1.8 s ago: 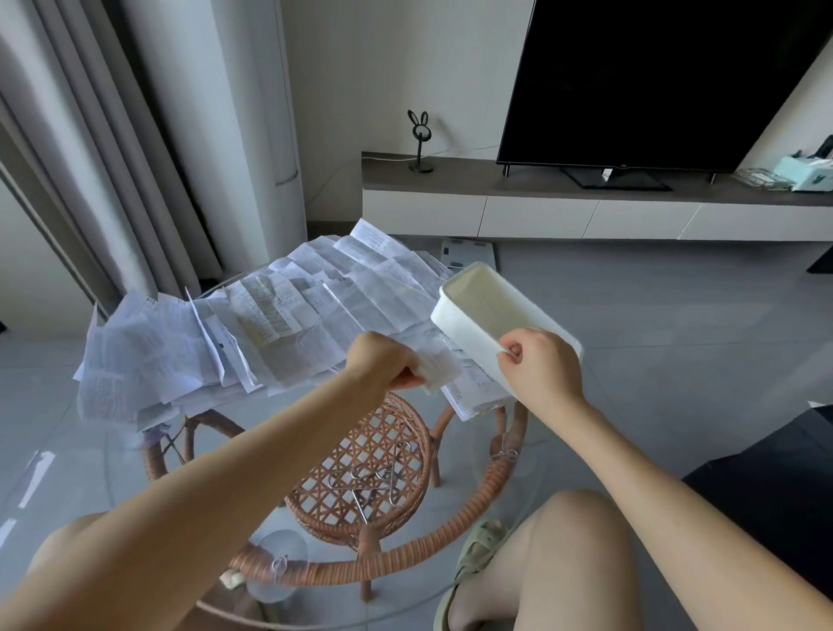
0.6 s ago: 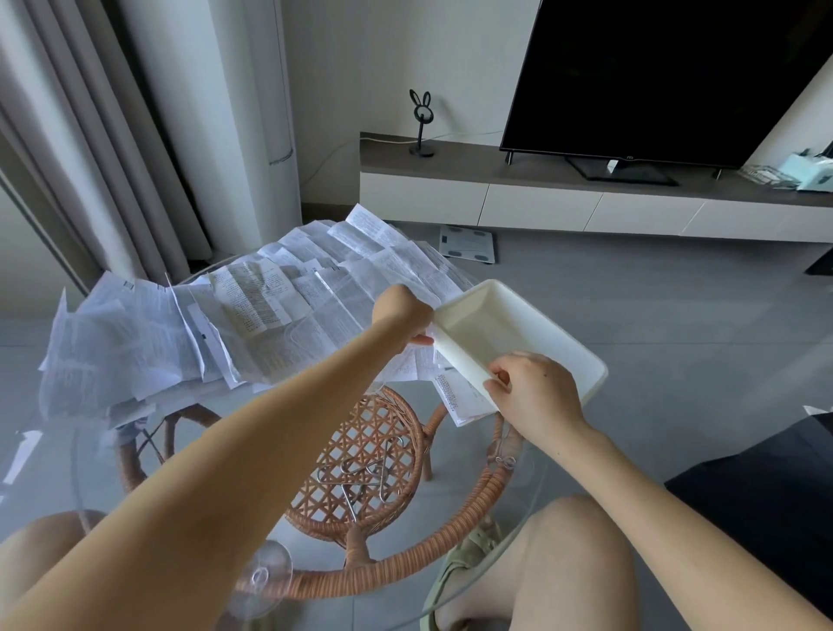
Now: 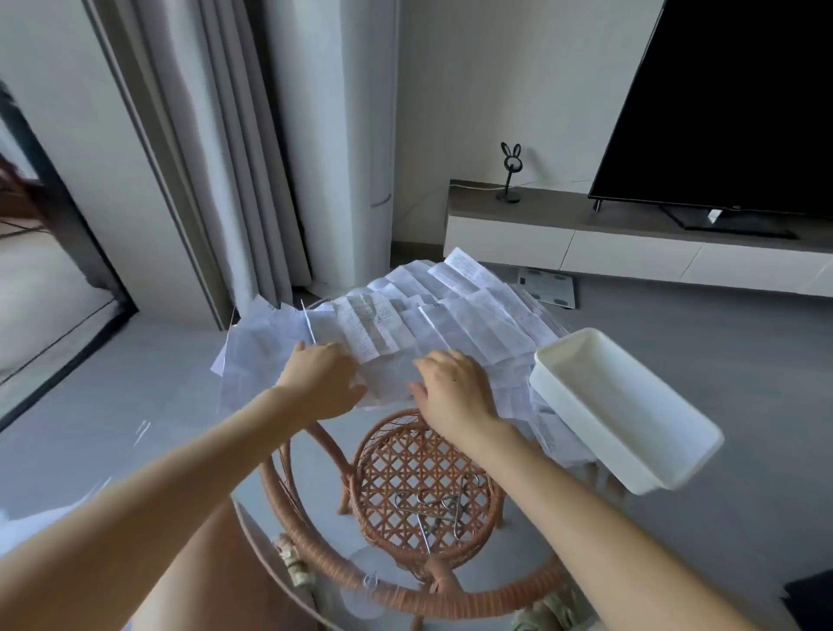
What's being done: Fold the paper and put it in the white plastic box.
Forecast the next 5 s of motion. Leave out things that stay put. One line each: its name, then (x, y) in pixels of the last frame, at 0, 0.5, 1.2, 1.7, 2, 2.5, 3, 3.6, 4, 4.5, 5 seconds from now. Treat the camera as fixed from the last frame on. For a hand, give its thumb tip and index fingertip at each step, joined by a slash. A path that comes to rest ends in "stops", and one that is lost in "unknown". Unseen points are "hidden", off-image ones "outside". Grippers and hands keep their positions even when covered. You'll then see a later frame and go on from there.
small printed paper leaflet: (371, 325) (366, 313) (446, 484) (424, 587) (430, 547) (430, 549) (423, 544) (423, 534) (425, 534) (429, 533) (433, 533)
left hand: (365, 377)/(356, 376) (333, 377)/(324, 393) (400, 447)/(406, 447) (424, 503)/(434, 505) (377, 545)/(436, 528) (417, 579)/(428, 565) (407, 557)/(391, 579) (391, 528)/(381, 529) (400, 551)/(424, 546) (387, 549)/(423, 542) (420, 553)/(427, 535)
right hand: (407, 369)/(412, 355) (377, 330)/(370, 336) (489, 495)/(486, 446) (447, 521)/(456, 513) (462, 509)/(473, 499) (484, 559)/(434, 531) (447, 529)/(461, 542) (456, 526)/(477, 543) (459, 527)/(475, 539) (460, 530)/(473, 540) (454, 536)/(465, 517)

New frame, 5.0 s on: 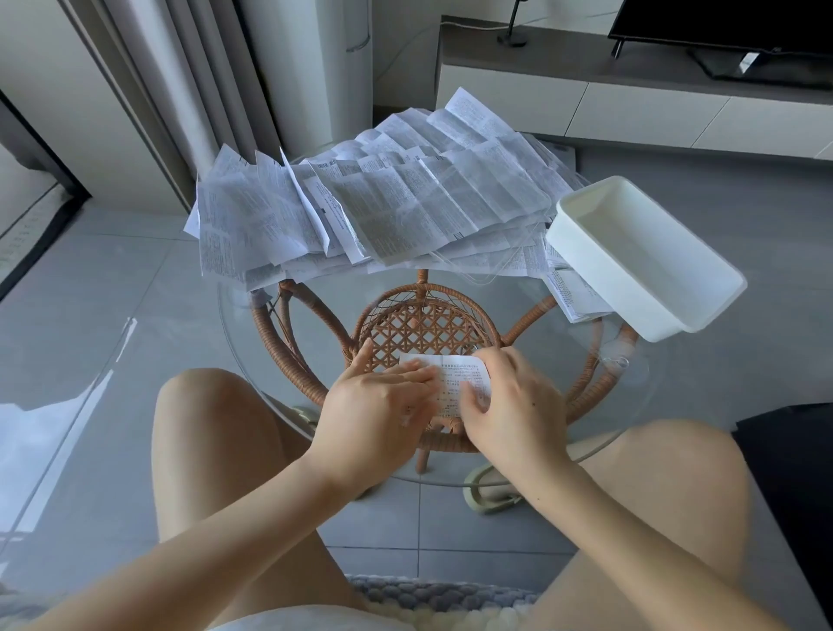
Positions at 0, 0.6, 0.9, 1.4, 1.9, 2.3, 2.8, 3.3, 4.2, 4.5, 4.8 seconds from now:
small printed paper leaflet: (445, 384) (448, 385) (451, 385) (449, 420) (441, 423) (441, 418) (440, 413) (439, 415) (452, 411) stops
left hand: (434, 400)/(439, 385) (427, 403)/(441, 380) (407, 411)/(447, 394) (443, 487)/(453, 430) (441, 430)/(412, 437) (422, 412)/(407, 426) (419, 406)/(402, 434) (414, 410)/(399, 436) (425, 427)/(424, 437) (433, 426)/(441, 426) (426, 439)/(455, 434)
right hand: (466, 386)/(477, 368) (475, 398)/(488, 336) (495, 407)/(478, 350) (451, 530)/(456, 456) (459, 419)/(468, 434) (460, 411)/(470, 420) (462, 401)/(474, 411) (455, 402)/(469, 408) (448, 408)/(459, 369) (459, 414)/(452, 365) (488, 407)/(463, 355)

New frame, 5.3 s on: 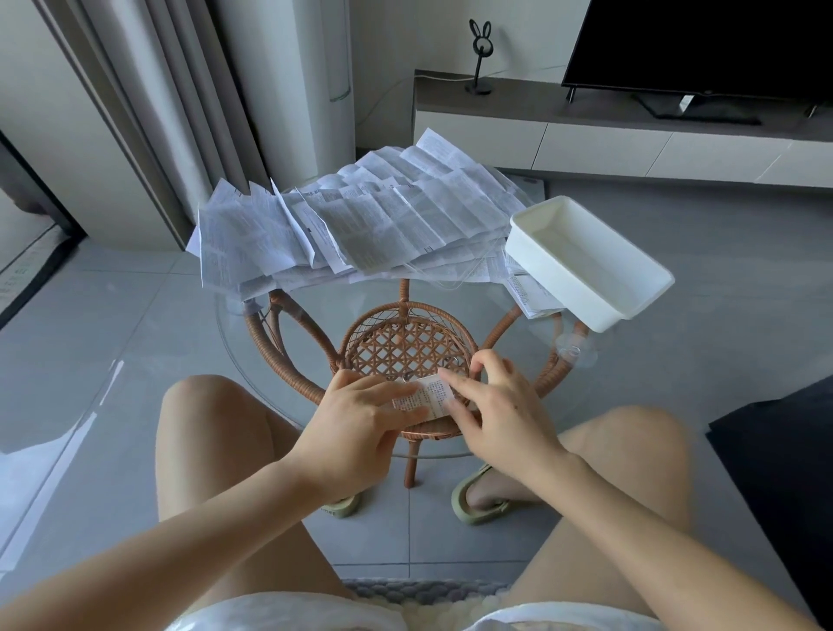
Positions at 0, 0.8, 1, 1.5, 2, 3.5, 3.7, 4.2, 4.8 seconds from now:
small printed paper leaflet: (424, 398) (476, 327) (546, 304) (541, 294) (543, 295) hidden (528, 291) stops
large printed paper sheet: (367, 230) (367, 230) (367, 230) (367, 230) (367, 230) (373, 129) (365, 80) outside (433, 339)
left hand: (397, 435)/(428, 421) (454, 304)/(458, 311) (529, 287)/(520, 293) (517, 280)/(505, 277) (505, 283)/(507, 282) (298, 192)/(288, 171) (308, 203)/(302, 193) (303, 89)/outside (335, 346)/(379, 335)
right hand: (449, 395)/(442, 367) (586, 288)/(584, 288) (588, 285)/(583, 283) (599, 278)/(617, 286) (608, 261)/(624, 268) (389, 147)/(385, 167) (389, 52)/(392, 73) outside (506, 330)/(479, 333)

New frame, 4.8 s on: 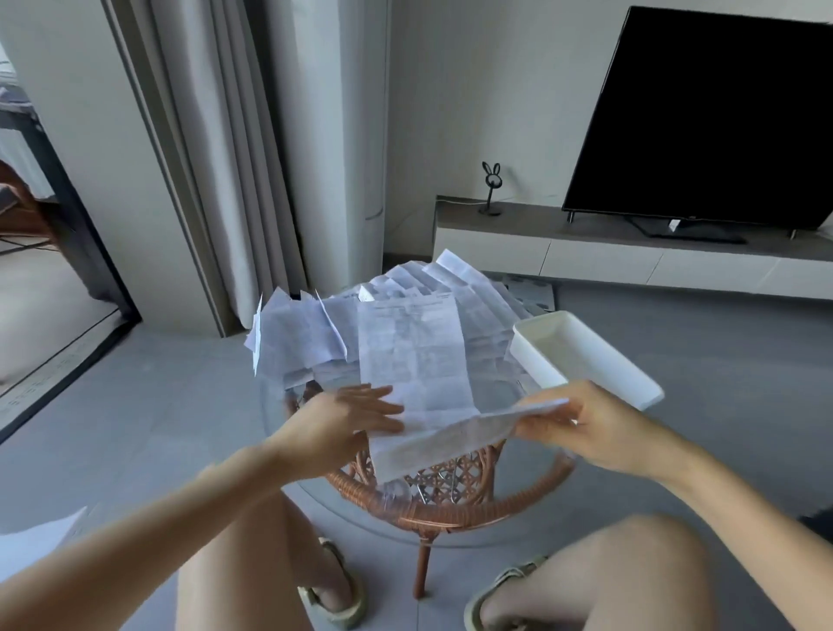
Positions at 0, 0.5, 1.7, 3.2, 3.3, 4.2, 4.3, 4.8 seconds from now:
large printed paper sheet: (449, 429) (453, 455) (446, 471) (446, 469) stops
left hand: (364, 432)/(402, 424) (364, 470)/(374, 483) (441, 494)/(437, 439) (433, 473)/(414, 439) (432, 473)/(413, 438) (427, 468)/(410, 435) (426, 470)/(409, 435) (431, 465)/(412, 427)
right hand: (507, 424)/(486, 426) (491, 424)/(488, 435) (443, 406)/(455, 395) (438, 393)/(454, 402) (437, 393)/(462, 405) (437, 392)/(466, 405) (436, 392)/(467, 404) (418, 395)/(454, 388)

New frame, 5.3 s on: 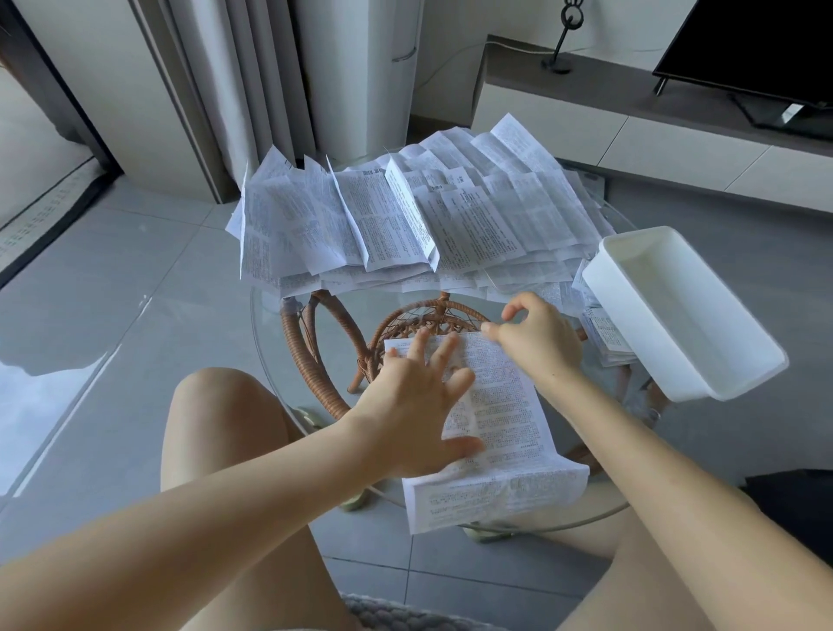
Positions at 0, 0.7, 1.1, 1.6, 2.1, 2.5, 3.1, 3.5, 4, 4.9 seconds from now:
large printed paper sheet: (482, 424) (467, 428) (468, 426) (474, 425) (492, 406) (488, 409) (491, 414) (487, 408) (488, 415) (485, 408)
left hand: (480, 437)/(456, 364) (485, 455)/(461, 353) (480, 455)/(459, 351) (487, 456)/(461, 348) (512, 426)/(460, 333) (509, 431)/(456, 332) (518, 439)/(459, 333) (518, 440)/(460, 334) (516, 438)/(458, 336) (514, 436)/(452, 346)
right hand: (484, 319)/(504, 317) (486, 465)/(480, 441) (507, 504)/(477, 456) (528, 533)/(497, 462) (603, 378)/(542, 373) (523, 466)/(502, 453) (553, 495)/(546, 455) (574, 437)/(589, 413) (504, 520)/(509, 465) (547, 403)/(577, 371)

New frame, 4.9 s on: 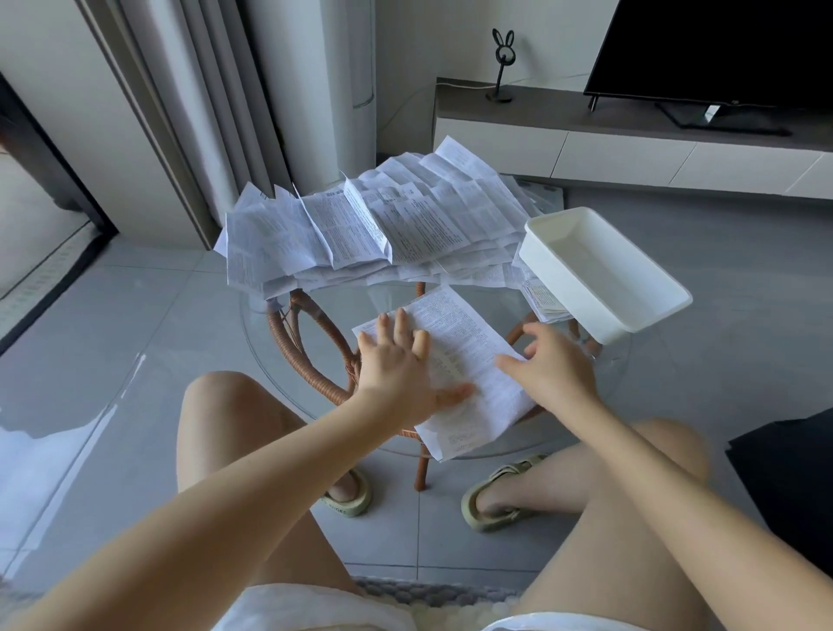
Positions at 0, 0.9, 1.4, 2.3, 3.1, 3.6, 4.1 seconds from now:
large printed paper sheet: (449, 371) (463, 343) (462, 353) stops
left hand: (472, 386)/(417, 325) (416, 345)/(391, 309) (450, 372)/(438, 352) (460, 334)/(435, 341) (472, 334)/(442, 288) stops
right hand: (499, 358)/(523, 331) (493, 365)/(522, 378) (494, 319)/(518, 324) (488, 303)/(507, 320) (498, 308)/(512, 308) (497, 307)/(512, 306) (496, 300)/(503, 306)

